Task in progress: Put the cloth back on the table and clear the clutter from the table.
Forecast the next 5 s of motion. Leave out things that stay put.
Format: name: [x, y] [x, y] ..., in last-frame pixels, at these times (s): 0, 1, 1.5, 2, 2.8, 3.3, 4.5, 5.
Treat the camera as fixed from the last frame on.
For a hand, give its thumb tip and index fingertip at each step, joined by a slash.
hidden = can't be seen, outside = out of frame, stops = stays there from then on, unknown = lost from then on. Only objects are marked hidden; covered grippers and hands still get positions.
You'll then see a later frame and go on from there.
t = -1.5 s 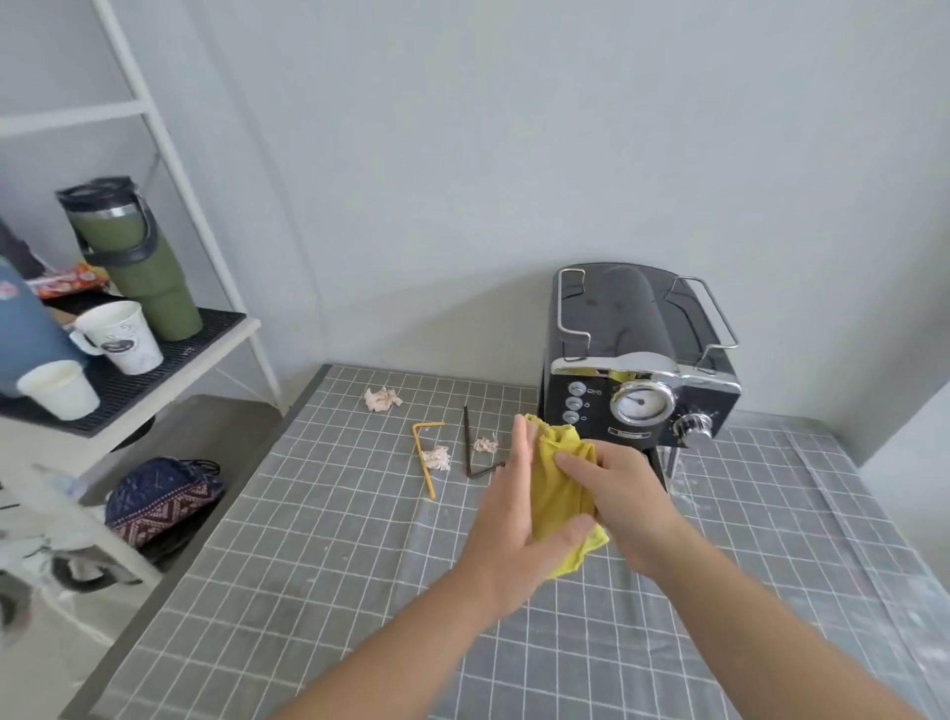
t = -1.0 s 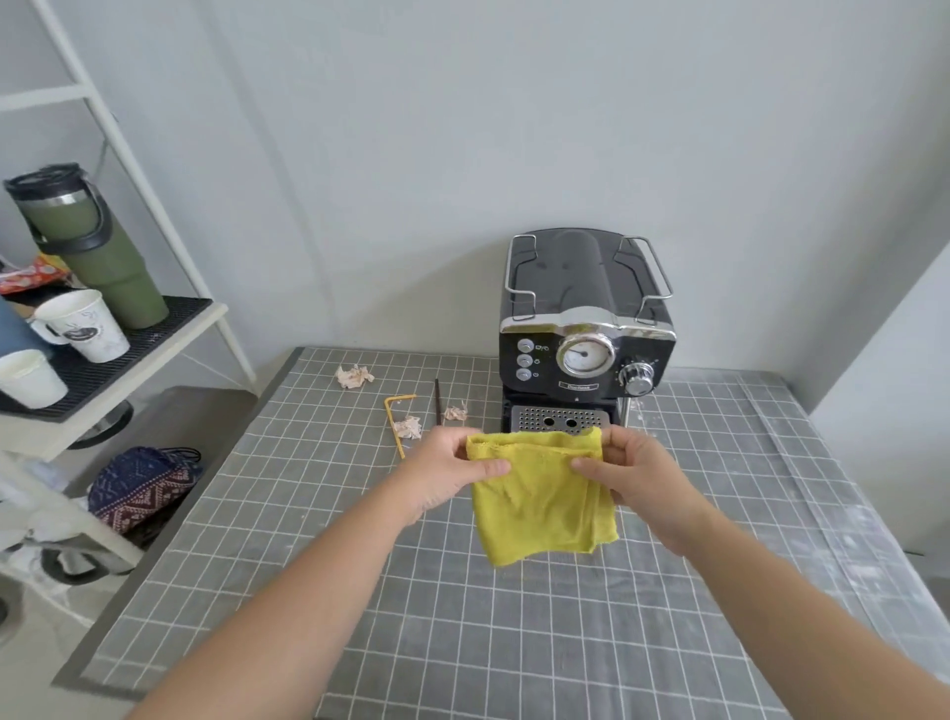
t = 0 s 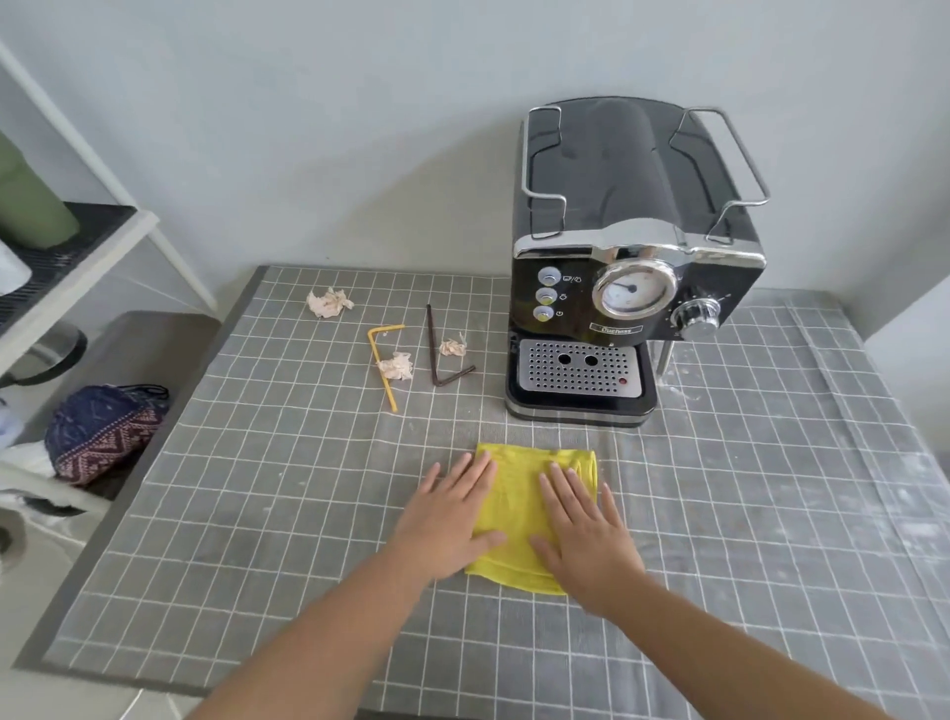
yellow bent straw: [380, 365] [361, 345] [338, 347] [724, 622] outside hidden hidden hidden
dark brown bent straw: [432, 350] [431, 349] [458, 366] [711, 572] outside outside stops
left hand: [507, 528]/[493, 454] [394, 386]/[376, 404] [361, 400]/[354, 417] [664, 657]/[637, 660] outside outside [379, 391]/[377, 361] [405, 368]/[415, 351]
right hand: [534, 534]/[549, 486] [435, 383]/[443, 382] [446, 423]/[449, 421] outside outside outside [463, 417]/[455, 403] [451, 355]/[440, 335]

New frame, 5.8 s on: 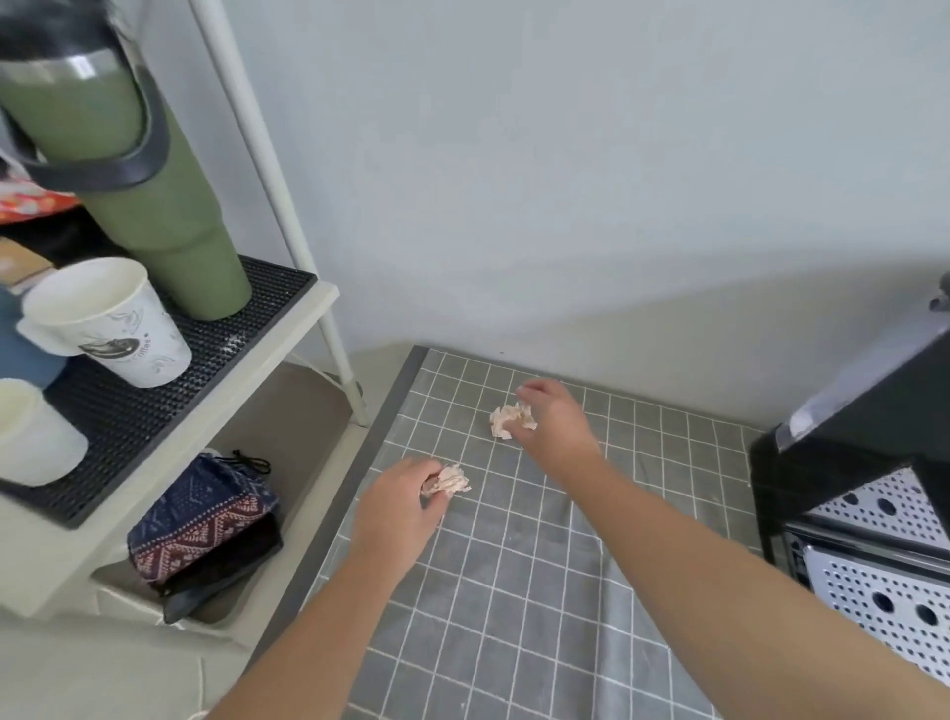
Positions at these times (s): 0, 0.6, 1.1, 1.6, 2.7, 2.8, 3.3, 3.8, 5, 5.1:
large crumpled tissue: [511, 420] [518, 444] outside hidden hidden hidden hidden hidden hidden hidden
medium crumpled tissue: [448, 481] [450, 485] [694, 659] outside hidden hidden hidden hidden hidden hidden
left hand: [449, 487]/[446, 467] [452, 491]/[447, 470] [709, 678]/[699, 649] outside outside outside unknown
right hand: [509, 419]/[515, 389] [516, 444]/[505, 433] outside/[792, 700] unknown

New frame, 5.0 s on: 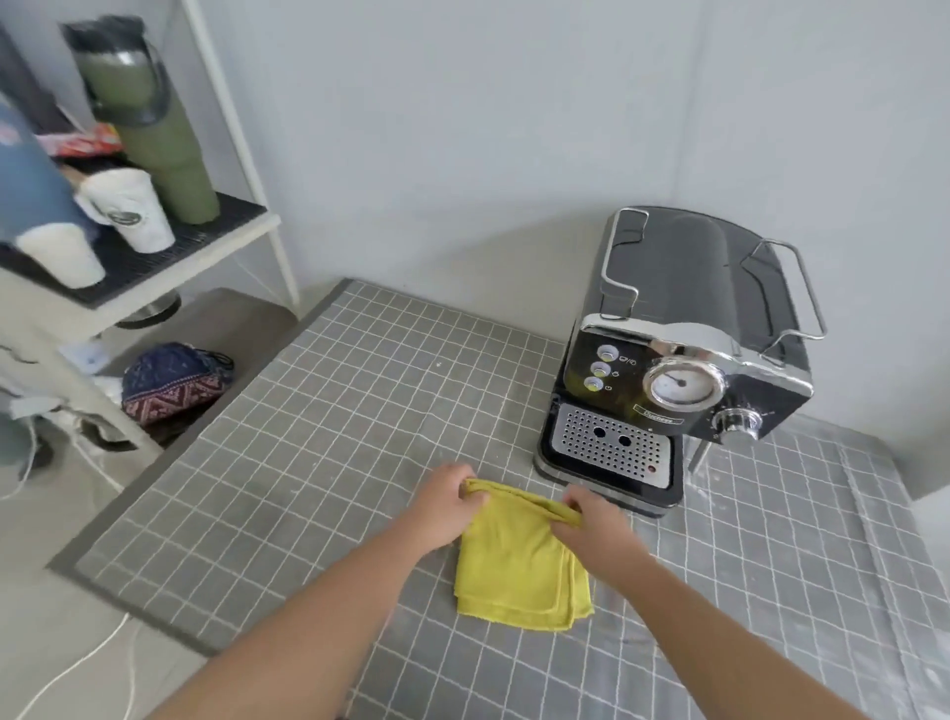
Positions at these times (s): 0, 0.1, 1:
yellow cloth: [520, 557] [487, 522] [206, 534]
left hand: [485, 489]/[482, 485] [452, 472]/[450, 473] [170, 457]/[175, 443]
right hand: [553, 525]/[562, 524] [527, 499]/[537, 501] [241, 490]/[235, 485]

